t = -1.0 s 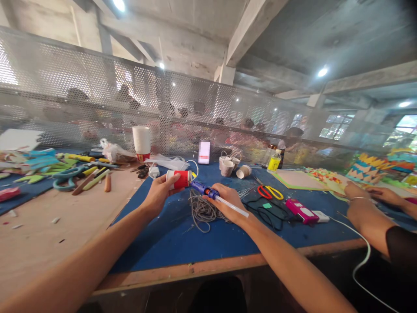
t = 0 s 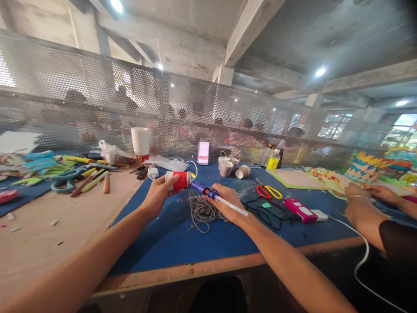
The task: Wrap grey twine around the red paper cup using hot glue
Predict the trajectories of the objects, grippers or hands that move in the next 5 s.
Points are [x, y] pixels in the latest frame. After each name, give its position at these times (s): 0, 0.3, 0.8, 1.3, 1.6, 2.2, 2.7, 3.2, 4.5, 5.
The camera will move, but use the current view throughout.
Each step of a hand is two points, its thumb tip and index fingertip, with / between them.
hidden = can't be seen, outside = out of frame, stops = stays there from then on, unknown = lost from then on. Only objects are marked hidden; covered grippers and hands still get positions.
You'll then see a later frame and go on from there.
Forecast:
blue hot glue gun: [205, 190] [205, 190] [206, 189] [207, 189] [208, 188] [210, 186] [208, 187] [205, 191] [244, 190] [242, 193]
right hand: [204, 196]/[211, 197] [203, 196]/[212, 197] [204, 195]/[212, 196] [205, 194]/[213, 195] [205, 193]/[213, 194] [206, 192]/[215, 194] [206, 194]/[214, 195] [204, 197]/[212, 198] [250, 199]/[248, 189] [251, 198]/[247, 192]

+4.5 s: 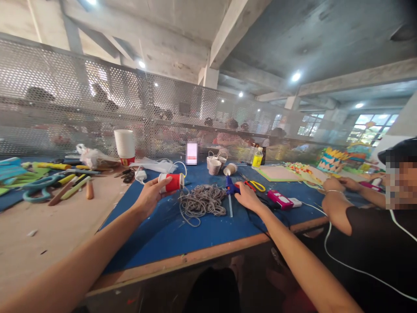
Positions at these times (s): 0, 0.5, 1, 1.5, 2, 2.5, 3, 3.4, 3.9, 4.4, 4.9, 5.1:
grey twine: [203, 202] [203, 202] [203, 202] [191, 203] [192, 202] [193, 202] [194, 202] [196, 202] stops
left hand: [174, 178]/[174, 179] [174, 177]/[174, 179] [174, 177]/[175, 176] [177, 180]/[176, 179] [180, 183]/[180, 182] [183, 185]/[182, 184] stops
right hand: [237, 193]/[235, 185] [238, 193]/[234, 188] [183, 193]/[190, 184] [186, 182]/[187, 184] [187, 180]/[188, 182] [188, 178]/[189, 180] stops

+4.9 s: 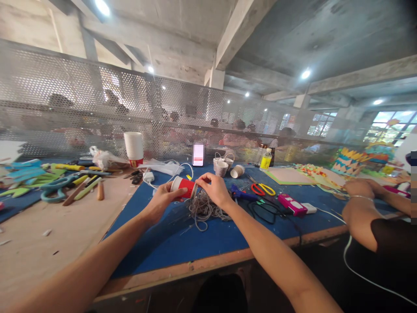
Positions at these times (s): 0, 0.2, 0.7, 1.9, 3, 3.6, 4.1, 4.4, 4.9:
left hand: [190, 189]/[189, 187] [190, 189]/[189, 187] [190, 191]/[190, 188] [190, 192]/[190, 189] [189, 192]/[190, 189] [186, 184]/[188, 184] [186, 184]/[190, 182] [183, 180]/[188, 181] [182, 179]/[187, 179]

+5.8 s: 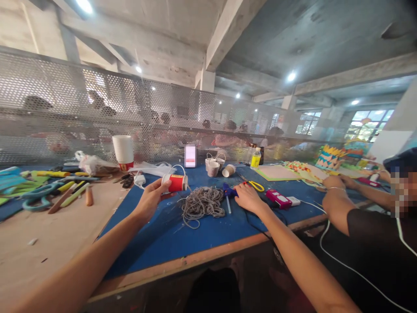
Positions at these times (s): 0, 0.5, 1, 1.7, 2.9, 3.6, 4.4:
blue hot glue gun: [230, 191] [234, 183] [206, 169] [203, 180] stops
right hand: [238, 195]/[236, 190] [238, 188]/[237, 183] [200, 177]/[199, 177] [195, 190]/[201, 191] stops

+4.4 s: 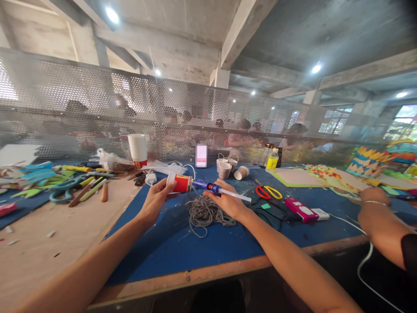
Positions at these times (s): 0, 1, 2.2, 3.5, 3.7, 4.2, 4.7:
red paper cup: [180, 183] [181, 183] [183, 184] [183, 187] [183, 185] [183, 187] [186, 190]
blue hot glue gun: [210, 188] [212, 186] [217, 181] [236, 203] [243, 202] stops
left hand: [178, 180]/[183, 179] [179, 182]/[184, 179] [180, 182]/[184, 179] [180, 184]/[186, 181] [179, 182]/[185, 180] [180, 183]/[186, 182] [185, 185]/[190, 185]
right hand: [205, 193]/[213, 195] [206, 192]/[214, 193] [210, 186]/[215, 187] [243, 192]/[237, 188] [205, 192]/[207, 185] [199, 189]/[199, 189] [198, 182]/[198, 184]

